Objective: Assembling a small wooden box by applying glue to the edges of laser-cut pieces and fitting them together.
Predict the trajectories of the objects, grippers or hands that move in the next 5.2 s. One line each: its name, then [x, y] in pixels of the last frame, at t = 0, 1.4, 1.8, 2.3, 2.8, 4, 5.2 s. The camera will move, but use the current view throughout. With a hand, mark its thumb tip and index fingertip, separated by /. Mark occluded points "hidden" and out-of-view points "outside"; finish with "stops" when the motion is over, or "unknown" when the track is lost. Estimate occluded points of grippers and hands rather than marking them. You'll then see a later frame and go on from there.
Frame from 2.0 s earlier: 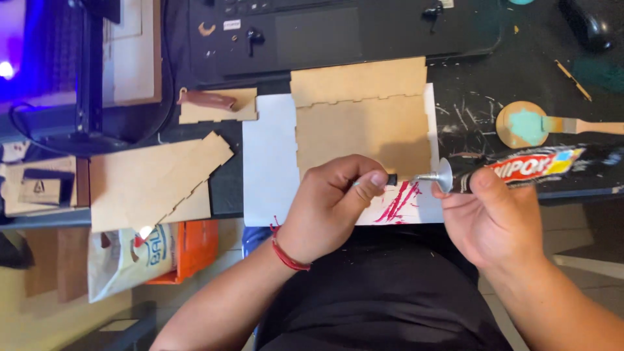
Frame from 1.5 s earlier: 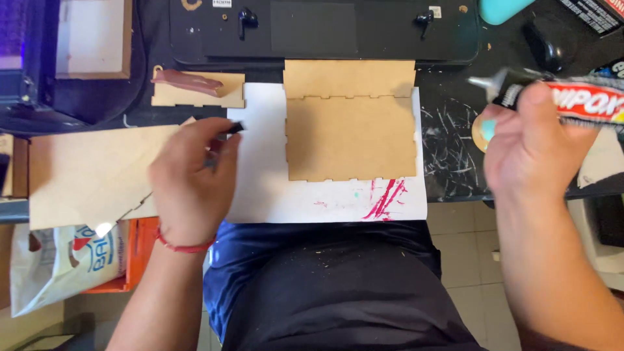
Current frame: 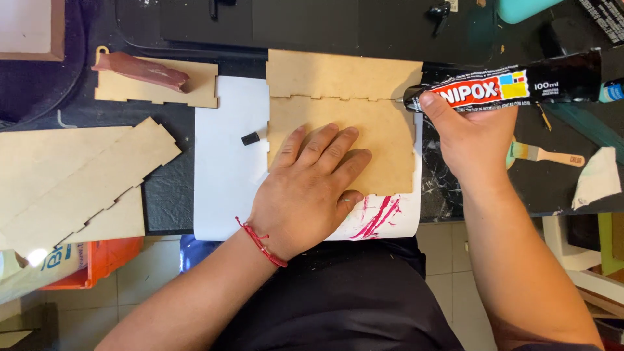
Unipox glue tube: [499, 87] [505, 71] [500, 82] [502, 103] [494, 99] [492, 64] [480, 59]
right hand: [424, 91]/[442, 98] [427, 85]/[447, 93] [423, 91]/[441, 98] [425, 102]/[443, 105] [418, 100]/[434, 95] [418, 83]/[442, 89] [405, 81]/[425, 87]

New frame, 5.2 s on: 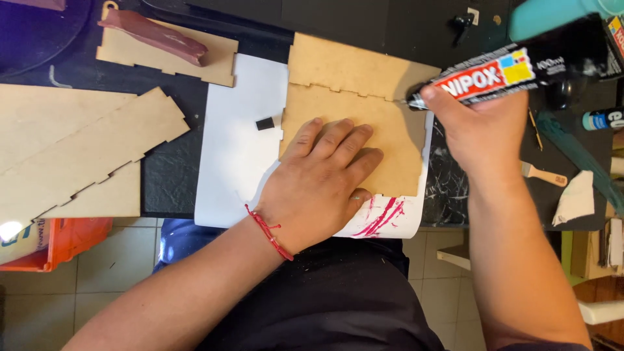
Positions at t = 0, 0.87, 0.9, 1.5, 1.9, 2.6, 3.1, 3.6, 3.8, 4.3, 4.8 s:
Unipox glue tube: [502, 72] [491, 73] [495, 74] [486, 83] [458, 76] [483, 80] [479, 79] [456, 82] [425, 65] [438, 57] [426, 62]
right hand: [425, 84]/[445, 93] [413, 86]/[434, 93] [415, 86]/[435, 91] [410, 89]/[435, 97] [383, 83]/[403, 92] [409, 88]/[434, 95] [404, 87]/[429, 92] [382, 86]/[406, 91] [352, 76]/[370, 82] [363, 76]/[390, 81] [351, 75]/[373, 79]

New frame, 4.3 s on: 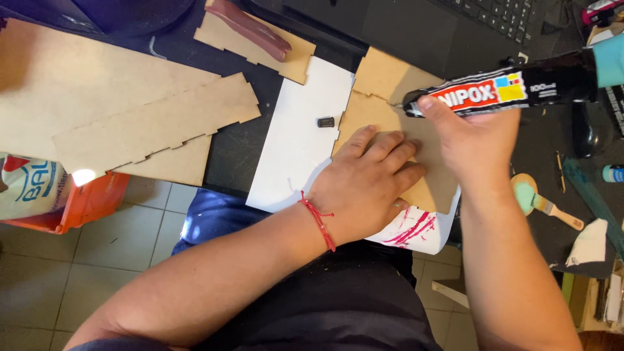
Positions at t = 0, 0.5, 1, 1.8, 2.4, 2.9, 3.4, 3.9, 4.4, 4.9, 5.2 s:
Unipox glue tube: [497, 90] [487, 92] [470, 85] [472, 83] [450, 77] [447, 68] [462, 77] [487, 92] [493, 96] [485, 85] [526, 108]
right hand: [421, 96]/[447, 104] [412, 93]/[433, 99] [397, 86]/[415, 95] [399, 86]/[417, 90] [379, 81]/[393, 83] [376, 81]/[392, 84] [390, 87]/[410, 95] [416, 96]/[437, 106] [423, 101]/[440, 109] [414, 96]/[432, 98] [452, 112]/[469, 121]

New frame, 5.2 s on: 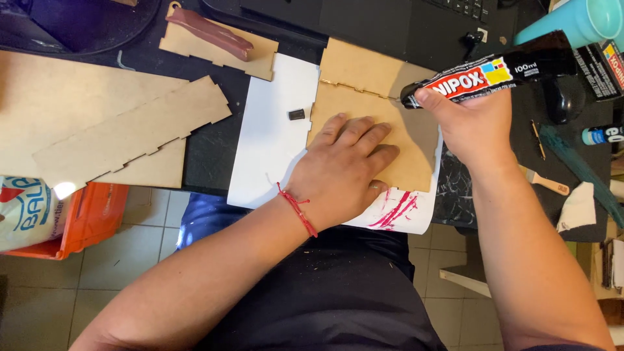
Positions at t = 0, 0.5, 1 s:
Unipox glue tube: [486, 76] [498, 80] [529, 94]
right hand: [419, 89]/[436, 96] [430, 92]/[448, 98] [460, 100]/[479, 112]

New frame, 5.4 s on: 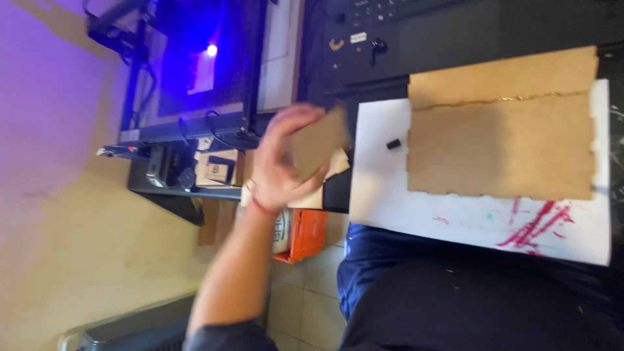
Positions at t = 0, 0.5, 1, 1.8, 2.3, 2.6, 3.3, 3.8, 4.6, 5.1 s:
Unipox glue tube: hidden hidden outside outside outside outside [546, 111] [519, 101] [522, 97] [529, 94]
small wooden side panel with hinge loop: [318, 142] [313, 175] [312, 180] [373, 120] [394, 139] [395, 141] [397, 140] [397, 140] [405, 132] [410, 131]
left hand: [329, 169]/[314, 117] [311, 212]/[286, 150] [321, 197]/[302, 163] [376, 144]/[370, 148] [383, 157]/[387, 132] [383, 161]/[389, 134] [387, 159]/[392, 132] [388, 160]/[393, 132] [402, 143]/[396, 94] [407, 144]/[402, 125]

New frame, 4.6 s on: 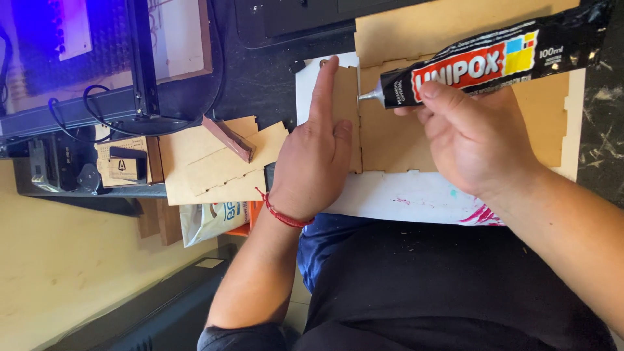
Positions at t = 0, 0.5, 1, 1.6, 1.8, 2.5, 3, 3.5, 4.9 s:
Unipox glue tube: [487, 64] [496, 60] [503, 58] [500, 61] [501, 60] [500, 60] [491, 66] stops
small wooden side panel with hinge loop: [345, 112] [352, 107] [346, 109] [346, 108] [348, 108] [349, 103] [354, 98] stops
left hand: [343, 126]/[329, 60] [350, 124]/[343, 99] [341, 131]/[313, 55] [342, 128]/[321, 51] [343, 129]/[321, 53] [346, 126]/[322, 50] [355, 123]/[326, 45] [360, 123]/[327, 46] [359, 121]/[323, 53]
right hand: [423, 85]/[418, 77] [447, 79]/[431, 70] [449, 84]/[446, 75] [446, 89]/[449, 72] [446, 86]/[442, 70] [448, 87]/[449, 75] [439, 95]/[469, 117] [438, 91]/[442, 88] [443, 92]/[445, 84]

